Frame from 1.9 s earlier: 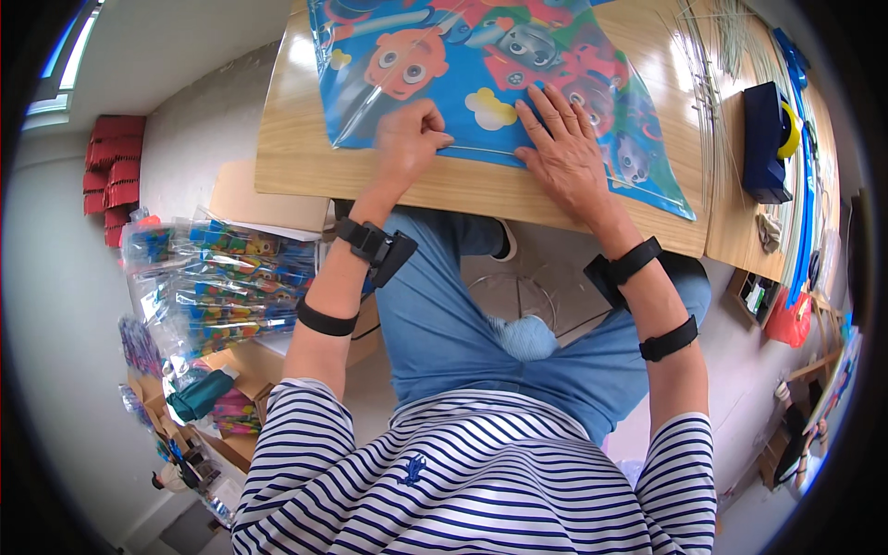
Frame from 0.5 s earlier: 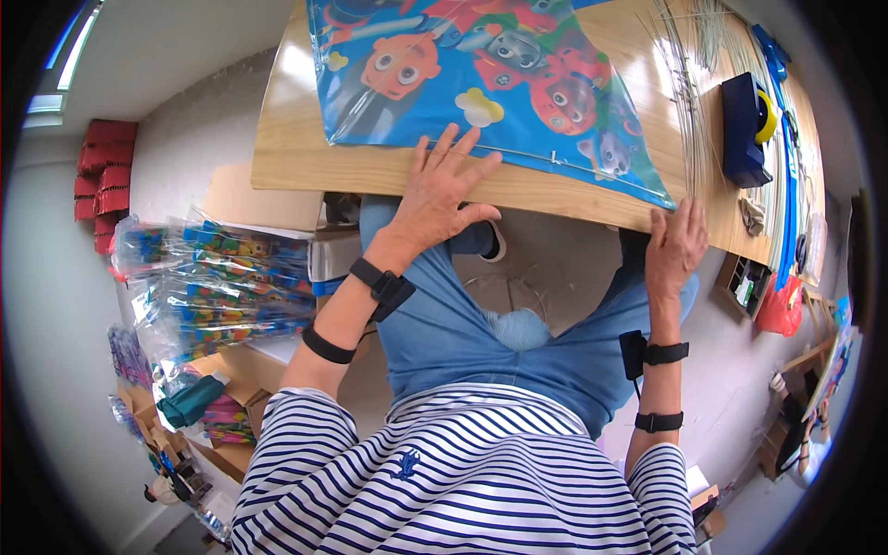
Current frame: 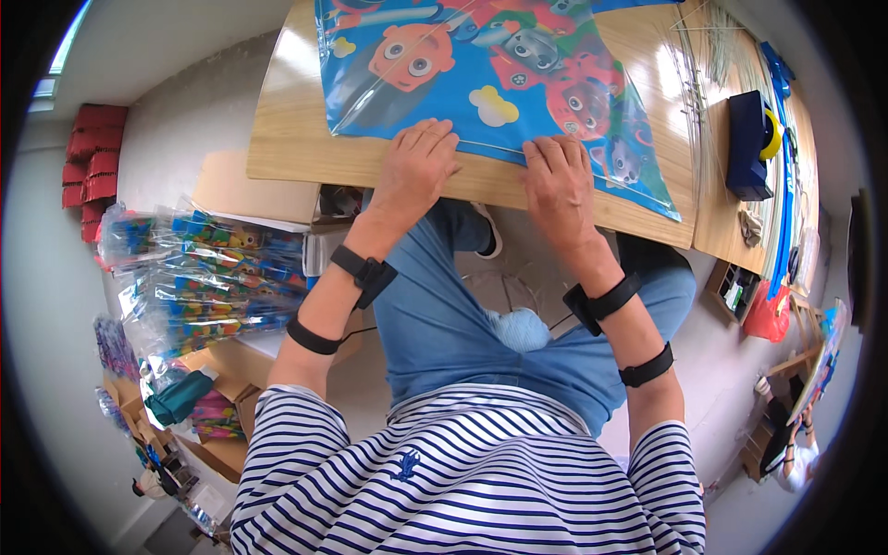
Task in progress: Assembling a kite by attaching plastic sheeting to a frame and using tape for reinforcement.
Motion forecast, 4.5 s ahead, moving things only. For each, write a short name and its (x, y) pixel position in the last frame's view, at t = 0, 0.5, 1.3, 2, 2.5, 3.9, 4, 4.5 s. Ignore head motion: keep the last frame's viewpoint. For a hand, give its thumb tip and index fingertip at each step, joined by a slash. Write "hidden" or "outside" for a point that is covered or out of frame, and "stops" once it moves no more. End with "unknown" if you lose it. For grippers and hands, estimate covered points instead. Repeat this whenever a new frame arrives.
blue cartoon-printed kite sheet: (483, 58) (485, 57) (483, 59) (490, 75) (485, 76) stops
thin white kite rod: (555, 161) (560, 155) (568, 147) (545, 178) (547, 179) (555, 182) stops
left hand: (453, 166)/(455, 138) (466, 147)/(469, 130) (506, 129)/(510, 123) (471, 155)/(472, 143) (478, 166)/(466, 151) (513, 229)/(520, 196) stops
right hand: (528, 174)/(527, 147) (543, 146)/(546, 146) (532, 143)/(538, 138) (545, 194)/(544, 186) (515, 171)/(528, 164) stops

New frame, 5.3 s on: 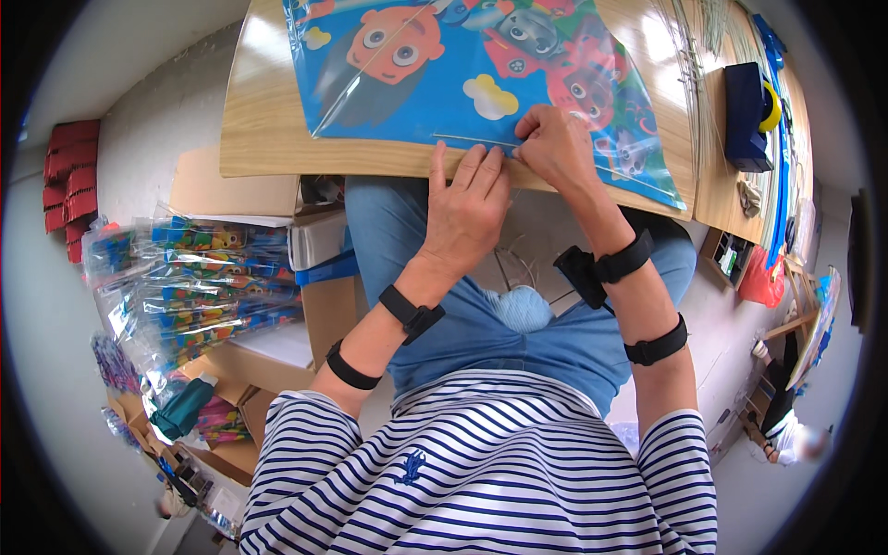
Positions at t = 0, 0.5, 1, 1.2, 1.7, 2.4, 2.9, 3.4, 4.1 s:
blue cartoon-printed kite sheet: (472, 53) (467, 52) (480, 51) (486, 51) (518, 49) (593, 24) (563, 35) (510, 37) (492, 56)
thin white kite rod: (552, 155) (552, 154) (548, 155) (550, 153) (554, 150) (535, 147) (572, 148) (546, 157) (535, 154)
left hand: (501, 199)/(504, 168) (501, 201)/(505, 168) (496, 201)/(502, 168) (495, 201)/(502, 167) (547, 167)/(557, 155) (529, 149)/(530, 146) (541, 149)/(545, 146) (439, 137)/(438, 134) (419, 136)/(412, 133)
right hand: (530, 144)/(525, 138) (512, 145)/(528, 138) (508, 144)/(522, 135) (533, 143)/(529, 132) (583, 164)/(583, 159) (639, 184)/(640, 183) (539, 192)/(571, 146) (544, 208)/(571, 151) (757, 176)/(755, 173)

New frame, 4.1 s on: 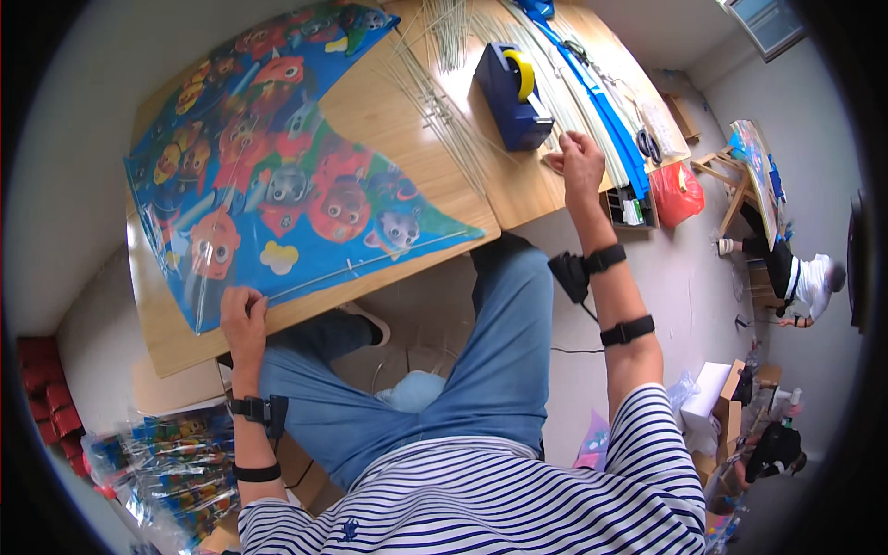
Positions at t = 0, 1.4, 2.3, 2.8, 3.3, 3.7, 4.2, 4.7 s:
blue cartoon-printed kite sheet: (264, 178) (264, 178) (264, 178) (264, 178) (264, 178) (264, 178) (268, 227) (273, 215)
piece of clear tape: (558, 135) (537, 142) (359, 223) (348, 230) (355, 240) (368, 251) (373, 256) hidden
left hand: (262, 302)/(255, 303) (261, 299)/(255, 302) (385, 339)/(372, 330) (403, 325)/(389, 316) (401, 316)/(386, 306) (402, 312)/(386, 295) stops
right hand: (559, 134)/(560, 132) (544, 142)/(543, 144) (371, 232)/(373, 227) (370, 236)/(370, 238) (370, 236)/(369, 239) (374, 246)/(374, 233) (379, 251)/(385, 239) (375, 234)/(385, 226)

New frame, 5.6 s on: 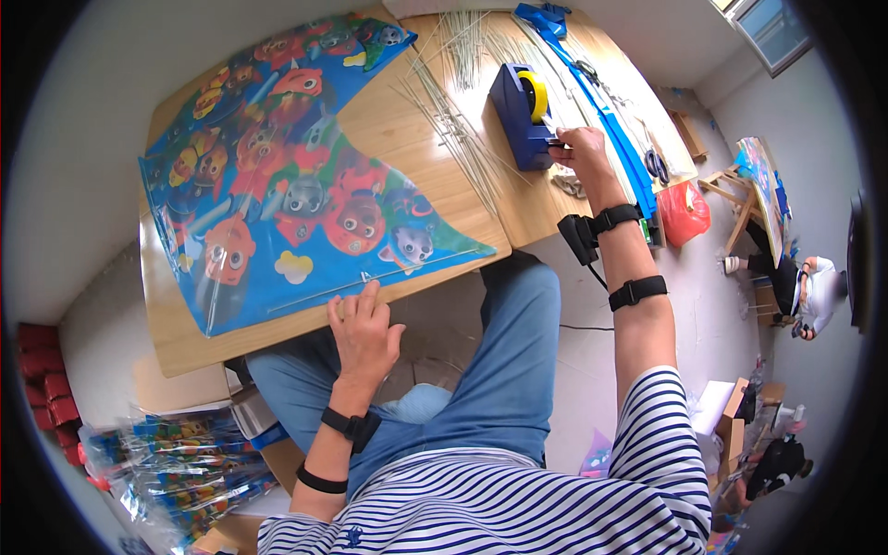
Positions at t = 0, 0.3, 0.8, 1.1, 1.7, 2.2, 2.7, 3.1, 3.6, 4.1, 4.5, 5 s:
blue cartoon-printed kite sheet: (275, 178) (275, 178) (275, 178) (275, 178) (275, 178) (275, 178) (275, 178) (275, 178) (275, 178) (282, 234) (284, 216) (284, 216)
piece of clear tape: (555, 133) (553, 145) (567, 165) (555, 155) (505, 166) (361, 270) (363, 275) (365, 277) (367, 277) (370, 275) hidden hidden
right hand: (557, 130)/(558, 136) (560, 142)/(556, 146) (574, 170)/(571, 171) (560, 152)/(560, 156) (508, 160)/(508, 162) (372, 263)/(372, 259) (373, 263)/(371, 263) (372, 264)/(370, 265) (351, 240)/(346, 220) (372, 265)/(379, 253) (401, 271)/(410, 264) (562, 447)/(563, 454)

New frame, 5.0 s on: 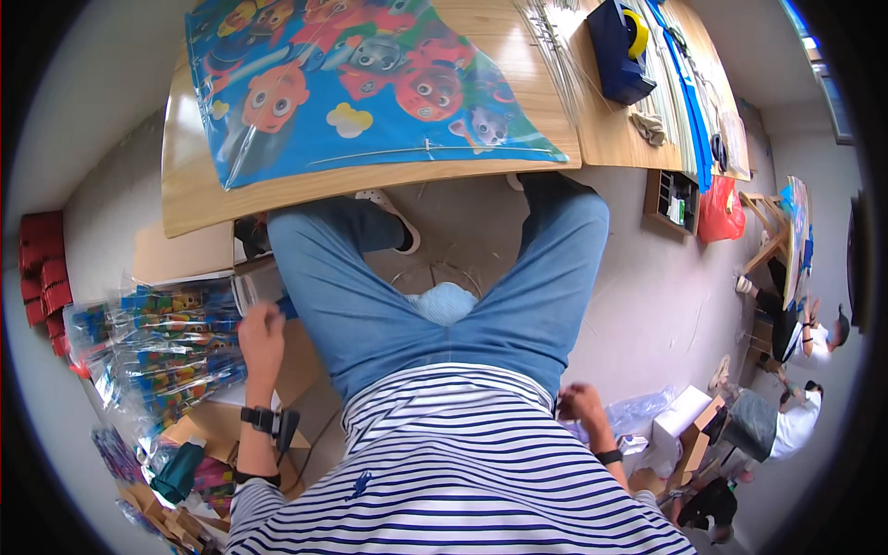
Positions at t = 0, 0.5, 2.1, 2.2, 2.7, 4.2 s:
blue cartoon-printed kite sheet: (350, 69) (350, 69) (350, 69) (350, 69) (350, 69) (332, 51)
left hand: (277, 323)/(275, 316) (335, 462)/(339, 448) (328, 452)/(331, 446) (327, 447)/(331, 442) (288, 396)/(286, 397) (218, 245)/(186, 217)
right hand: (560, 391)/(559, 399) (557, 437)/(557, 442) (546, 442)/(552, 441) (547, 443)/(553, 441) (618, 334)/(612, 344) (516, 150)/(514, 146)

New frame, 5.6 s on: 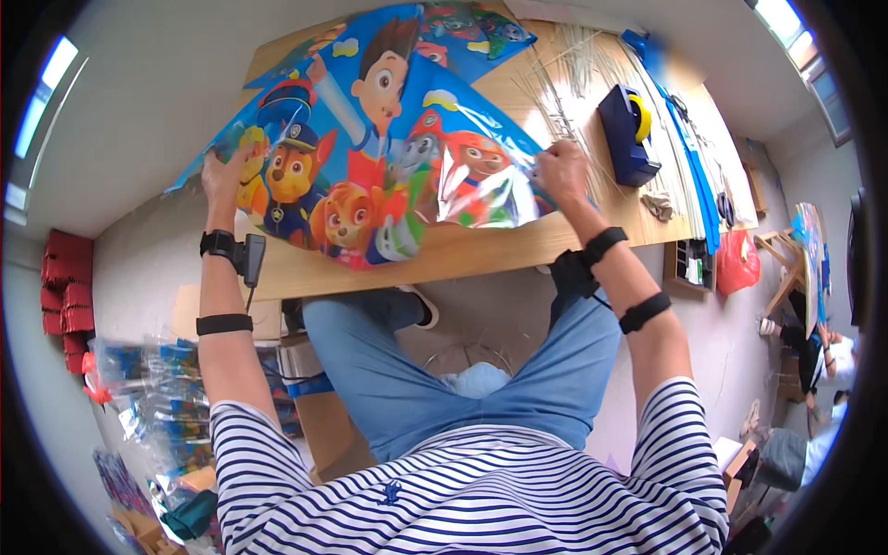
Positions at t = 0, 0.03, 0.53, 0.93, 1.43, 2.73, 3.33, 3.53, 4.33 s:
blue cartoon-printed kite sheet: (372, 160) (372, 154) (381, 158) (369, 180) (358, 205) stops
long blue ribbon strip: hidden hidden hidden (312, 389) (311, 382) (290, 365) (312, 367) (313, 355) (501, 196)
left hand: (248, 146)/(216, 147) (250, 142)/(217, 142) (274, 213)/(252, 190) (266, 419)/(265, 417) (336, 366)/(334, 365) (287, 359)/(285, 340) (305, 379)/(294, 375) (308, 381)/(299, 378) (338, 380)/(338, 376)
right hand: (542, 154)/(544, 154) (538, 157)/(540, 158) (534, 165)/(536, 163) (543, 189)/(546, 186) (532, 223)/(537, 222) (310, 365)/(294, 341) (302, 360)/(303, 364) (304, 337)/(304, 343) (618, 138)/(604, 139)

